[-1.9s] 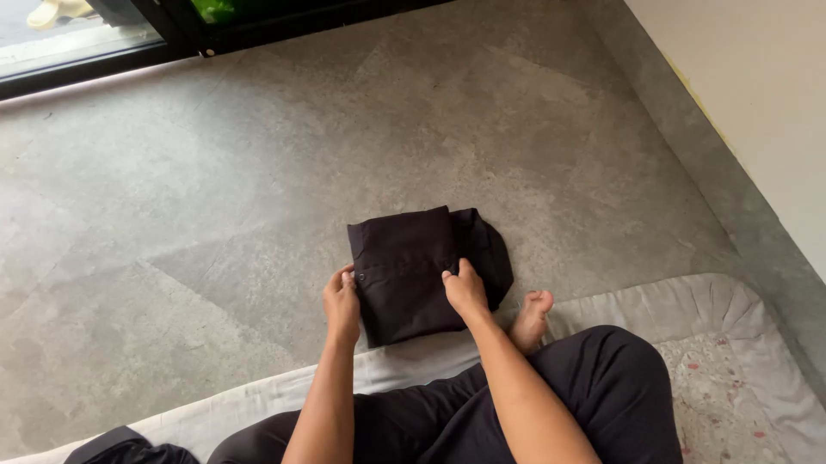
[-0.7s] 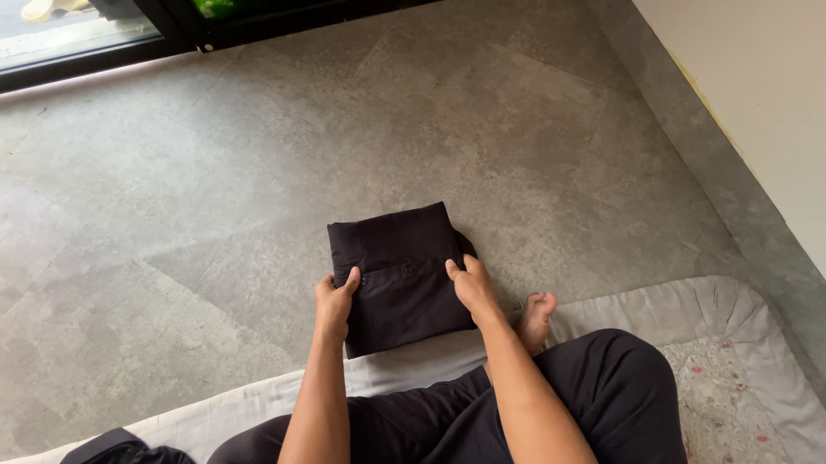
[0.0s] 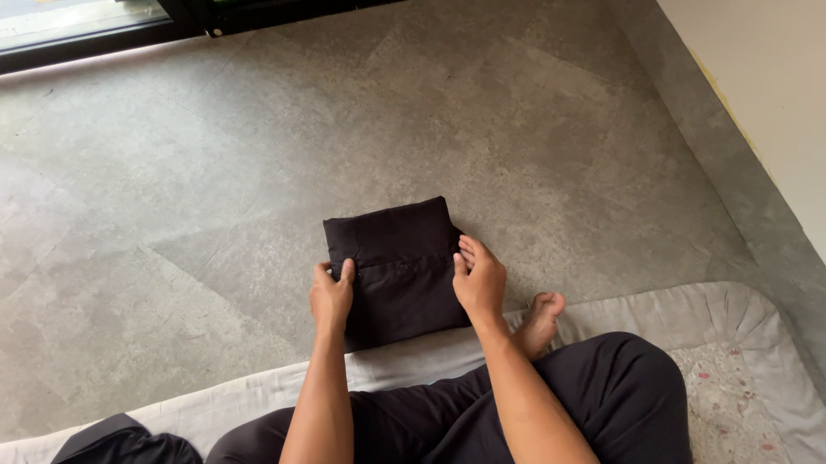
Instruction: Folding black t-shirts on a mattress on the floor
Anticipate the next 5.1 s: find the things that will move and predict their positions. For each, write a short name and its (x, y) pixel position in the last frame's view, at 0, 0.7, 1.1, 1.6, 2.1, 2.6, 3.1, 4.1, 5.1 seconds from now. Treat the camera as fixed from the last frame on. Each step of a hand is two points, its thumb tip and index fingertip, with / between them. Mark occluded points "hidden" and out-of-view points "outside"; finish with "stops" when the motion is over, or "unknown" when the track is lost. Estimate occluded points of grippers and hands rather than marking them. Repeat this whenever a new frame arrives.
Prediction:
black collared shirt with white chest patches: (398, 272) (388, 266) (388, 266) (388, 266) (388, 266) (388, 266) (388, 266) (386, 274) (404, 288)
left hand: (347, 259)/(332, 266) (396, 256)/(365, 228) (394, 258)/(361, 222) (425, 292)/(391, 250) (409, 292)/(379, 250) (449, 335)/(424, 273) (419, 314)/(418, 270) (361, 267)/(366, 254) (339, 264)/(341, 263)
right hand: (457, 256)/(462, 237) (391, 294)/(410, 250) (384, 299)/(406, 248) (417, 276)/(427, 240) (473, 248)/(474, 225) (440, 287)/(462, 273) (432, 285)/(458, 272) (462, 272)/(475, 231) (466, 240)/(466, 229)

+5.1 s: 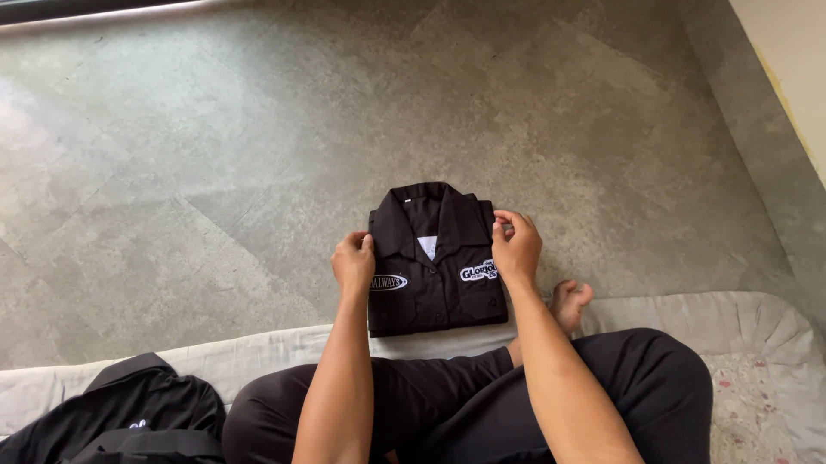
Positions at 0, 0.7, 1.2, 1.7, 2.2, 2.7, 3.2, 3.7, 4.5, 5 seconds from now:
left hand: (367, 237)/(368, 236) (376, 224)/(377, 221) (376, 219)/(383, 221) (380, 219)/(381, 223) (376, 218)/(373, 220) (374, 214)/(369, 215) (371, 239)/(372, 249) (371, 243)/(371, 254) (371, 217)/(367, 223) (372, 216)/(367, 219)
right hand: (497, 225)/(498, 214) (485, 215)/(490, 203) (484, 209)/(488, 216) (483, 213)/(486, 209) (493, 210)/(495, 210) (491, 209)/(495, 208) (494, 230)/(498, 234) (498, 235)/(496, 242) (491, 210)/(495, 203) (500, 207)/(503, 205)

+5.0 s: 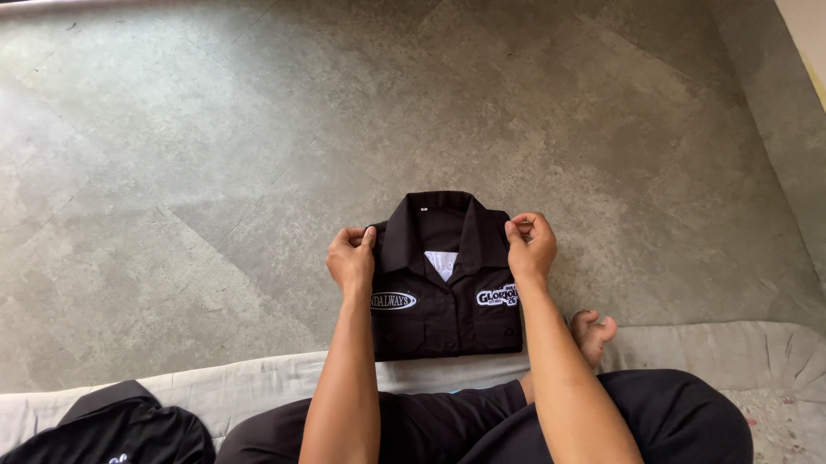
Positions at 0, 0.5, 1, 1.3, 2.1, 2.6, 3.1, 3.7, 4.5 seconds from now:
left hand: (372, 232)/(366, 233) (380, 235)/(366, 228) (445, 272)/(403, 234) (444, 275)/(394, 236) (429, 291)/(378, 252) (368, 246)/(364, 235) (372, 235)/(370, 235) stops
right hand: (511, 223)/(514, 221) (479, 236)/(487, 213) (456, 258)/(466, 223) (463, 257)/(474, 222) (457, 285)/(470, 246) (510, 244)/(513, 230) (508, 234)/(511, 231) (503, 238)/(501, 239) (511, 237)/(500, 221)

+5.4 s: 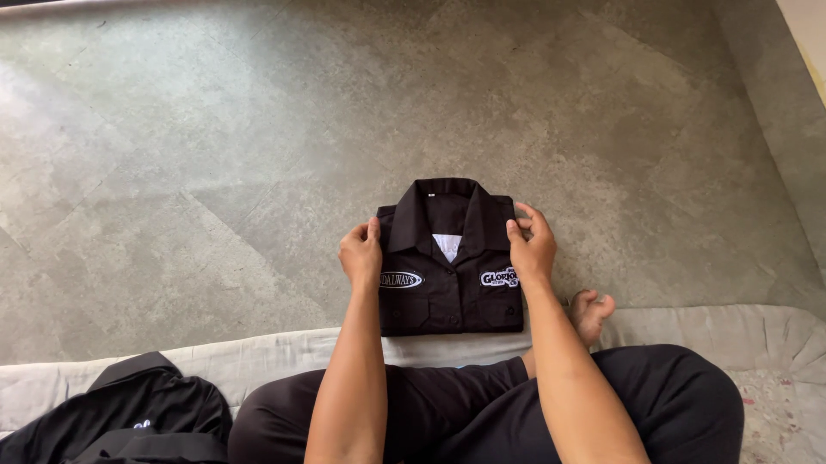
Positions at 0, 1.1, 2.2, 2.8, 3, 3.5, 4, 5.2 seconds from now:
black collared shirt with white chest patches: (449, 260) (446, 258) (446, 258) (444, 261) (443, 261) (444, 263) (504, 197) (714, 132)
left hand: (372, 219)/(378, 228) (443, 242)/(399, 210) (390, 237)/(384, 221) (393, 264)/(383, 268) (392, 256)/(379, 267) (403, 255)/(393, 243) (454, 196)/(441, 175) (664, 127)/(653, 112)
right hand: (512, 223)/(518, 206) (465, 227)/(478, 196) (491, 239)/(489, 227) (491, 257)/(511, 255) (491, 249)/(496, 258) (505, 246)/(505, 248) (552, 159)/(551, 158) (749, 150)/(746, 158)

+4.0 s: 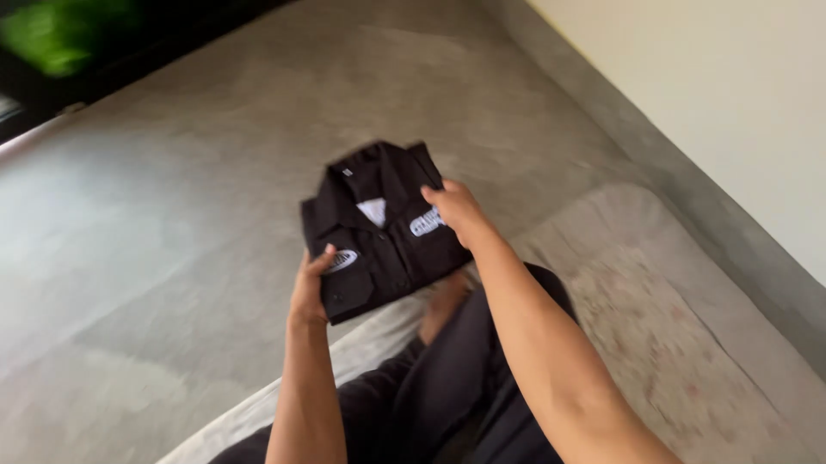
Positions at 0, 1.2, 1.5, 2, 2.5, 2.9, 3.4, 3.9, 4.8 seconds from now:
black collared shirt with white chest patches: (382, 233) (575, 120) (571, 126) (586, 109) stops
left hand: (338, 247)/(327, 231) (539, 122)/(529, 112) (540, 118)/(537, 105) (542, 124)/(565, 120) (532, 133)/(556, 138) (537, 123)/(552, 140) (555, 132)/(567, 133) (548, 80)/(545, 95) (468, 82)/(465, 92)
right hand: (416, 189)/(421, 186) (608, 121)/(610, 127) (601, 143)/(613, 147) (571, 117)/(585, 111) (574, 136)/(595, 138) (567, 138)/(589, 145) (567, 153)/(588, 157) (573, 45)/(584, 37) (404, 70)/(402, 57)

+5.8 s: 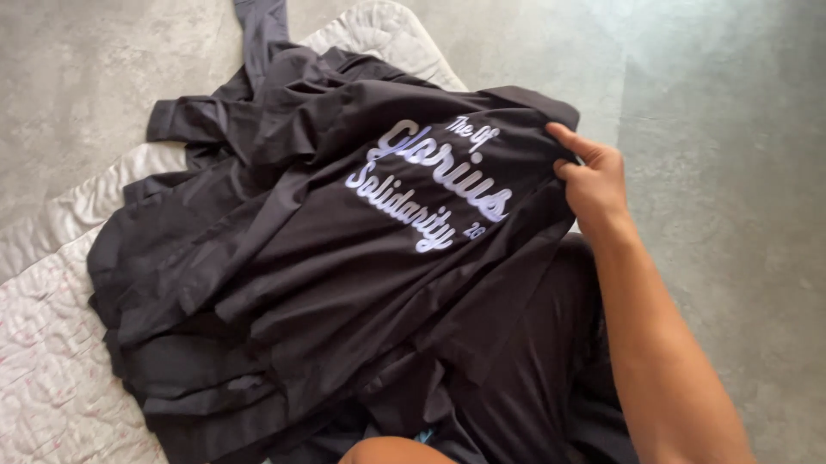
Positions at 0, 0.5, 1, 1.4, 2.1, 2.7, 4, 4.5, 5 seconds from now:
black shirt with white back lettering: (400, 232) (467, 200) (493, 176) (235, 264) (143, 408) outside outside outside outside
right hand: (555, 171)/(551, 127) (657, 191)/(678, 155) (679, 209)/(706, 175) (459, 265)/(475, 208) (331, 415)/(318, 366) outside outside outside outside

